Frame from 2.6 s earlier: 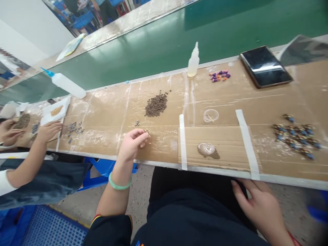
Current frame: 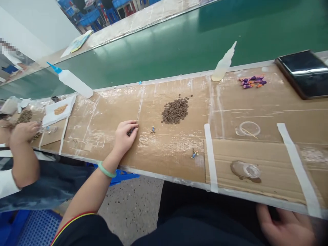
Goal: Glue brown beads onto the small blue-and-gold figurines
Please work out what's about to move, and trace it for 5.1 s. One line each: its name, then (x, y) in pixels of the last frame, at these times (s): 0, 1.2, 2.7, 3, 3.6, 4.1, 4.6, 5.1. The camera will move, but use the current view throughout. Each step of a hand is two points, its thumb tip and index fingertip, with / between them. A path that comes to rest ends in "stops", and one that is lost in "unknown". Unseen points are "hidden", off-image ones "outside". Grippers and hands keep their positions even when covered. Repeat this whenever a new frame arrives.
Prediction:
bunch of blue-and-gold figurines: (131, 131) (157, 144) stops
brown bead: hidden hidden hidden (244, 225) (250, 229) (256, 233) (250, 224) (255, 229)
left hand: (136, 129)/(138, 127) (157, 123)/(154, 123) outside/(221, 215) (251, 234)/(225, 209) (253, 225)/(228, 207) (263, 236)/(228, 208) (256, 228)/(233, 210) (242, 220)/(235, 209)

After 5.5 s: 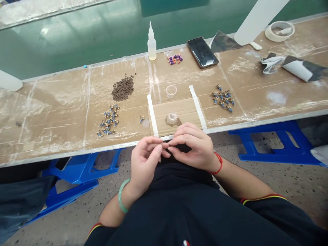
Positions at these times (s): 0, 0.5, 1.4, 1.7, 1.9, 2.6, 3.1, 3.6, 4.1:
brown bead: (167, 144) (169, 147) (166, 154) (162, 146) (158, 146) (140, 137) (141, 134) (148, 132) (151, 129)
wooden toothpick: hidden hidden hidden hidden hidden (170, 92) (173, 84) (175, 111) (180, 110)
left hand: (162, 144)/(161, 143) (171, 149)/(173, 151) (165, 154)/(166, 158) (161, 146)/(162, 150) (157, 147)/(159, 148) (137, 138)/(143, 139) (138, 135)/(144, 135) (146, 133)/(151, 135) (149, 131)/(154, 132)
right hand: (168, 144)/(172, 148) (169, 149)/(172, 150) (171, 158)/(172, 152) (191, 125)/(189, 126) (184, 116)/(182, 117) (170, 92)/(171, 94) (176, 77)/(176, 83) (178, 106)/(180, 110) (180, 105)/(182, 109)

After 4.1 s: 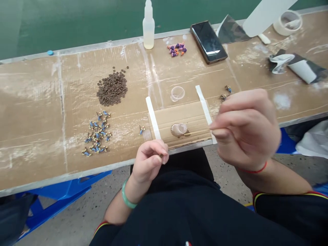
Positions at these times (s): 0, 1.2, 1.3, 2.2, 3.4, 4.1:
blue-and-gold figurine: (142, 130) (142, 130) (142, 130) (142, 130) (135, 137) (138, 199)
brown bead: (161, 156) (169, 159) (168, 158) (165, 150) (111, 191) (134, 195)
wooden toothpick: (201, 131) (186, 163) (186, 152) (183, 91) (174, 99) (174, 99)
left hand: (161, 161)/(166, 159) (169, 163)/(171, 161) (167, 161)/(170, 160) (166, 152)/(169, 152) (106, 199)/(118, 193) (130, 200)/(135, 193)
right hand: (209, 130)/(207, 131) (202, 165)/(196, 158) unknown

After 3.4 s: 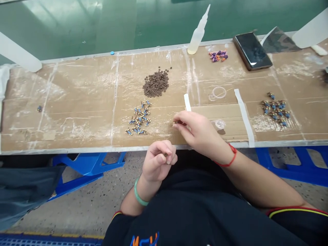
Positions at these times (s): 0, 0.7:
blue-and-gold figurine: (176, 123) (207, 159)
brown bead: (166, 155) (192, 158)
left hand: (166, 157)/(169, 160) (190, 160)/(192, 157)
right hand: (176, 124)/(173, 127) (204, 162)/(207, 167)

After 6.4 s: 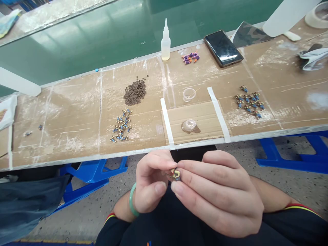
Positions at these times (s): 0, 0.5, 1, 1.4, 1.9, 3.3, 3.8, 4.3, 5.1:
blue-and-gold figurine: (176, 175) (182, 171) (204, 159) (204, 153) (208, 161) (225, 152) (235, 162) (226, 171) (217, 162)
brown bead: (173, 172) (185, 164) (198, 156) (199, 150) (202, 157) (220, 148) (230, 159) (222, 167) (210, 152)
left hand: (167, 194)/(174, 169) (173, 192)/(185, 169) (189, 176)/(203, 155) (192, 172)/(201, 147) (196, 179)/(207, 155) (212, 179)/(229, 143) (229, 194)/(250, 155) (237, 188)/(249, 165) (219, 170)/(224, 145)

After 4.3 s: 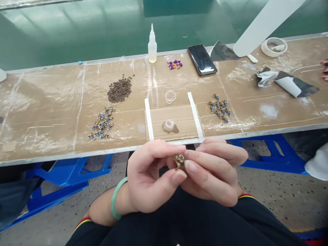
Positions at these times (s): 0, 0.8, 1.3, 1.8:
blue-and-gold figurine: (180, 161) (178, 155) (180, 159) (184, 157)
brown bead: (177, 158) (173, 146) (176, 151) (181, 149)
left hand: (186, 175)/(196, 155) (175, 161)/(182, 140) (172, 162)/(182, 147) (174, 161)/(185, 143)

